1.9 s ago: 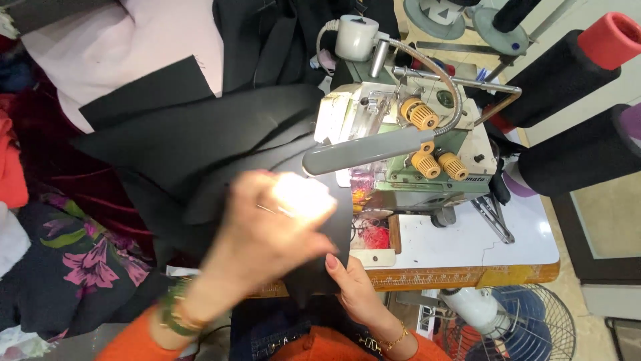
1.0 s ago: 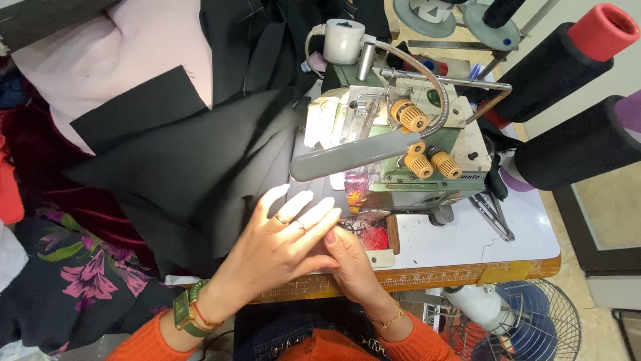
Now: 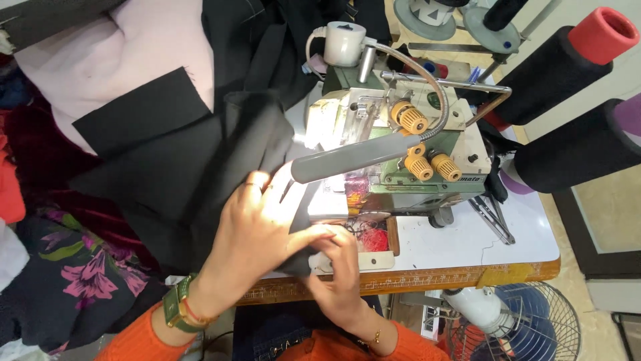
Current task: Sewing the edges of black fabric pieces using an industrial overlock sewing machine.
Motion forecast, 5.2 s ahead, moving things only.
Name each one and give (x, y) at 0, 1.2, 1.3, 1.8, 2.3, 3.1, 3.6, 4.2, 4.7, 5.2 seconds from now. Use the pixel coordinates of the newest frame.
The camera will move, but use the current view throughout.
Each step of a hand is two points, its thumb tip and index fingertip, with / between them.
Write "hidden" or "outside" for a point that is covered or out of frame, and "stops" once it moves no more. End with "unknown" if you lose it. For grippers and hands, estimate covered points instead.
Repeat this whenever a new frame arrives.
black fabric piece: (205, 175) (209, 200) (210, 199) (210, 199) (210, 199) (207, 188) (201, 188) (207, 230) (210, 236) (218, 236)
left hand: (333, 229)/(298, 180) (338, 252)/(325, 208) (342, 252)/(331, 204) (343, 244)/(333, 197) (343, 249)/(339, 212) (340, 251)/(330, 207) (335, 219)/(312, 202) (335, 217)/(303, 178) (331, 249)/(312, 205) (347, 247)/(337, 203)
right hand: (298, 263)/(314, 241) (325, 256)/(322, 247) (332, 253)/(341, 268) (326, 256)/(313, 260) (332, 255)/(324, 265) (328, 232)/(306, 244) (302, 247)/(296, 225) (321, 267)/(301, 245) (312, 271)/(313, 281) (335, 256)/(320, 261)

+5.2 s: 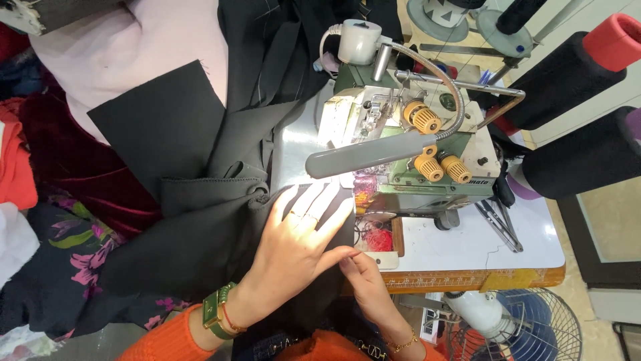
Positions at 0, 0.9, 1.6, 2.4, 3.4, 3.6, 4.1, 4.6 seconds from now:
black fabric piece: (225, 231) (227, 222) (238, 210) (259, 209) (263, 211) (271, 214) (267, 222) (263, 201)
left hand: (355, 246)/(347, 202) (357, 255)/(349, 212) (362, 266)/(351, 213) (296, 221)/(283, 173) (265, 250)/(262, 263) (286, 251)/(256, 268) (242, 210)/(225, 225) (361, 265)/(356, 217)
right hand: (341, 255)/(326, 259) (333, 265)/(323, 278) (337, 244)/(326, 255) (321, 263)/(313, 273) (328, 281)/(319, 266) (334, 274)/(318, 252) (331, 269)/(311, 259) (336, 274)/(328, 285)

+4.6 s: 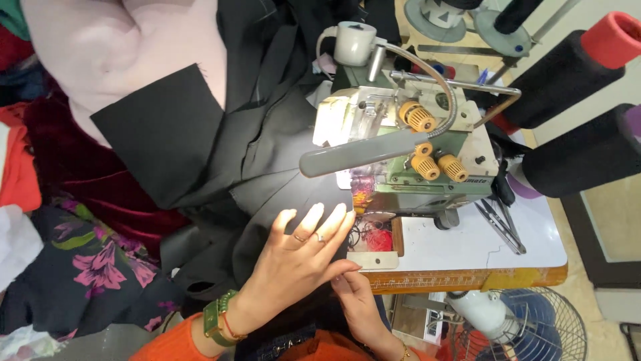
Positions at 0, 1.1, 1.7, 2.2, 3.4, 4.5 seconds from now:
black fabric piece: (260, 201) (260, 190) (276, 207) (269, 205) (249, 189) (253, 177)
left hand: (358, 263)/(352, 215) (355, 252)/(350, 212) (293, 148)/(273, 117) (273, 220)/(227, 178) (350, 259)/(347, 211) (344, 246)/(341, 204)
right hand: (334, 273)/(327, 285) (341, 239)/(333, 251) (337, 232)/(325, 237) (314, 275)/(301, 277) (325, 272)/(315, 283) (336, 241)/(327, 246)

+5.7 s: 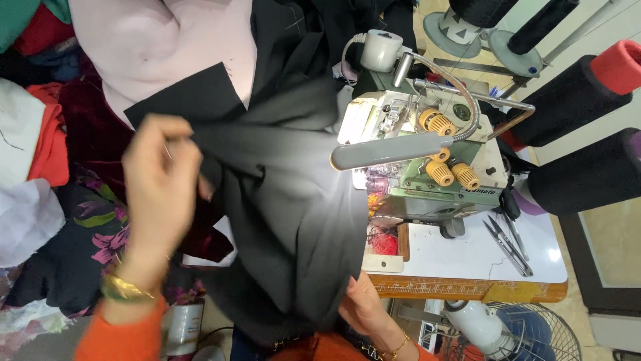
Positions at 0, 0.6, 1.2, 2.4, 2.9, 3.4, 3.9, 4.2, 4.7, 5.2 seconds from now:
black fabric piece: (280, 196) (265, 163) (265, 151) (262, 149) (259, 148) (243, 154) (261, 179) (263, 184) (250, 166) (259, 180)
left hand: (195, 147)/(197, 138) (366, 262)/(360, 214) (362, 264)/(360, 213) (353, 231)/(345, 199) (346, 191)/(344, 149) (335, 211)/(304, 154) (280, 164)/(258, 118) (250, 149)/(236, 115) (355, 238)/(337, 181) (364, 251)/(362, 206)
right hand: (346, 277)/(330, 253) (329, 270)/(318, 270) (338, 237)/(343, 265) (335, 243)/(319, 242) (338, 240)/(319, 225) (336, 263)/(322, 230) (330, 261)/(341, 233) (354, 253)/(350, 244) (372, 243)/(362, 250) (367, 253)/(360, 255)

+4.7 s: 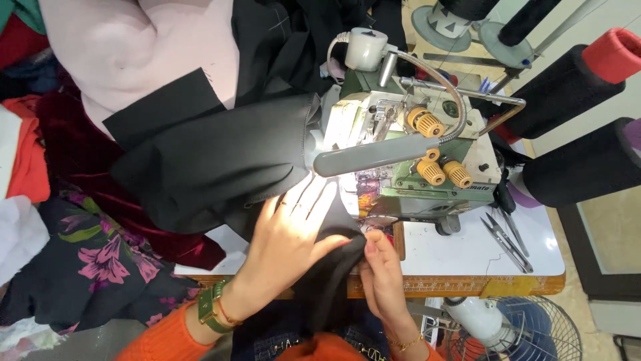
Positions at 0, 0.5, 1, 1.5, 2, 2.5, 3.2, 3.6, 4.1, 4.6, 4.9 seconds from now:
black fabric piece: (240, 170) (250, 184) (246, 179) (246, 176) (249, 182) (248, 179) (247, 174) (246, 172) (243, 171) (243, 176) (243, 177)
left hand: (349, 239)/(329, 183) (359, 253)/(355, 207) (354, 246)/(354, 193) (359, 251)/(356, 207) (368, 259)/(360, 216) (354, 237)/(348, 201) (341, 214)/(342, 183) (337, 204)/(340, 175) (347, 199)/(357, 188) (365, 249)/(349, 204) (344, 214)/(340, 195)
right hand: (368, 243)/(358, 251) (363, 254)/(356, 256) (365, 242)/(357, 249) (364, 244)/(357, 244) (370, 236)/(358, 240) (367, 229)/(359, 238) (366, 225)/(367, 236) (366, 225)/(367, 238) (361, 233)/(364, 240) stops

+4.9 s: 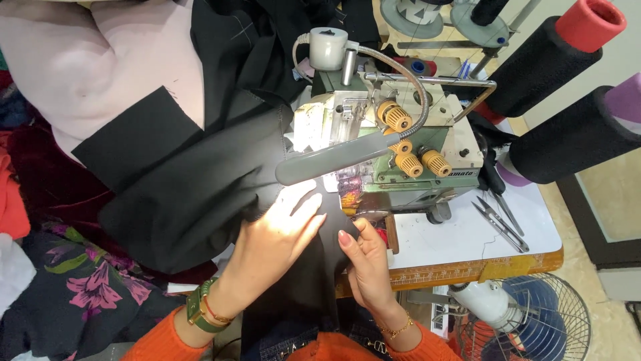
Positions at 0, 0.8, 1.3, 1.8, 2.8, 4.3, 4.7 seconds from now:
black fabric piece: (215, 191) (215, 189) (214, 191) (213, 188) (204, 187) (202, 183) (200, 180)
left hand: (321, 217)/(316, 198) (343, 232)/(333, 218) (335, 245)/(340, 218) (306, 234)/(337, 215) (303, 228)/(324, 205) (300, 220)/(315, 194) (294, 200)/(316, 178)
right hand: (340, 233)/(349, 240) (336, 236)/(337, 238) (382, 224)/(373, 227) (402, 225)/(413, 220) (368, 231)/(367, 225) (364, 233)/(364, 226) (353, 237)/(352, 226)

